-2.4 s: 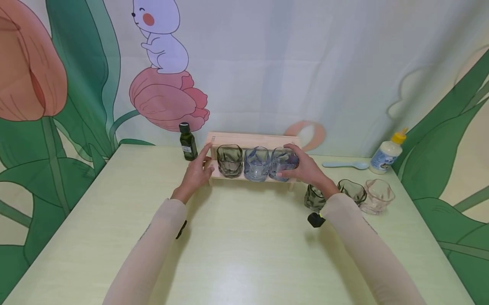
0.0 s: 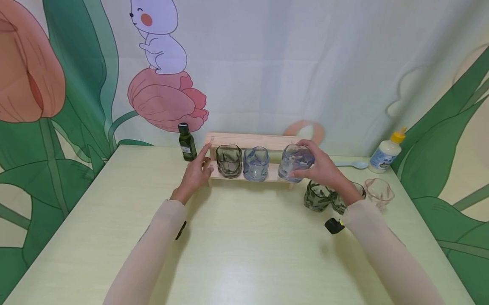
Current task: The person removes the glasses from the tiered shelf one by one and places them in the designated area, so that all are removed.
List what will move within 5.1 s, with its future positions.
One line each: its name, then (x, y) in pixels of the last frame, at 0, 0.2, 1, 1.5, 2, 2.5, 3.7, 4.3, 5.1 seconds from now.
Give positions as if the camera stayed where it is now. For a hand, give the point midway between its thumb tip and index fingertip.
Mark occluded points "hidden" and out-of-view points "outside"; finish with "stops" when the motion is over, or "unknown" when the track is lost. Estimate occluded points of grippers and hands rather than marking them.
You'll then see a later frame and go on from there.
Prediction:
blue textured glass: (296, 164) (301, 166) (323, 191) (329, 210) (328, 217) (325, 217) stops
right hand: (289, 158) (294, 161) (313, 184) (319, 200) (318, 207) (316, 209) (316, 211) (315, 209) (323, 204)

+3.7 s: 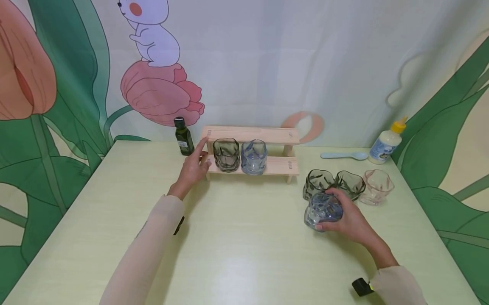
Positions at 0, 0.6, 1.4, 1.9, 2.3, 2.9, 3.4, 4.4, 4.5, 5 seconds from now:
right hand: (315, 204) (314, 203) (322, 197) (320, 184) (299, 163) (266, 152) (255, 151) (248, 152) stops

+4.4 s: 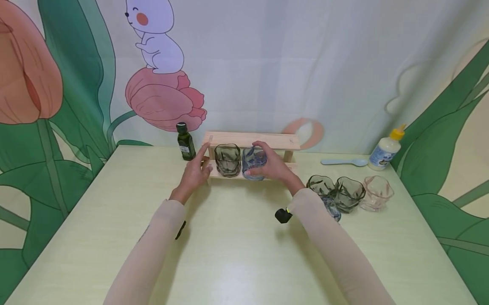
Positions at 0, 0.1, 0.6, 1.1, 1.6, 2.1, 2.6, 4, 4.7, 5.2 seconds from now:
blue textured glass: (254, 163) (254, 162) (255, 163) (257, 164) (261, 161) (273, 158) (292, 161) (355, 195) (364, 214) (359, 219)
right hand: (249, 157) (249, 157) (250, 158) (251, 159) (255, 155) (265, 152) (283, 155) (342, 184) (351, 201) (347, 206)

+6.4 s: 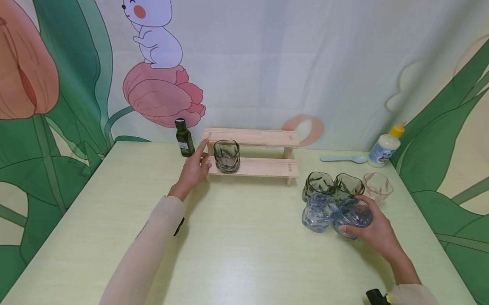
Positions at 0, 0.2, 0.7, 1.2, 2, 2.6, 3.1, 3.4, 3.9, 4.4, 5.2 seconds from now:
right hand: (340, 205) (340, 205) (341, 203) (353, 198) (302, 155) (249, 150) (232, 152) (228, 152) (225, 151) stops

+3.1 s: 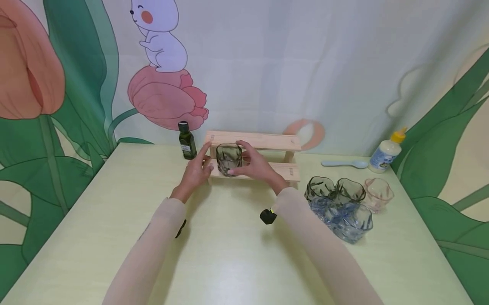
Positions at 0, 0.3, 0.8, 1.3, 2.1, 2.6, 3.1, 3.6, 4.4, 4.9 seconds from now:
dark green textured glass: (229, 159) (229, 160) (228, 159) (228, 159) (229, 161) (231, 162) (237, 161) (262, 156) (322, 161) (357, 174)
right hand: (234, 155) (230, 155) (227, 154) (227, 155) (227, 157) (228, 158) (234, 157) (256, 151) (313, 155) (345, 166)

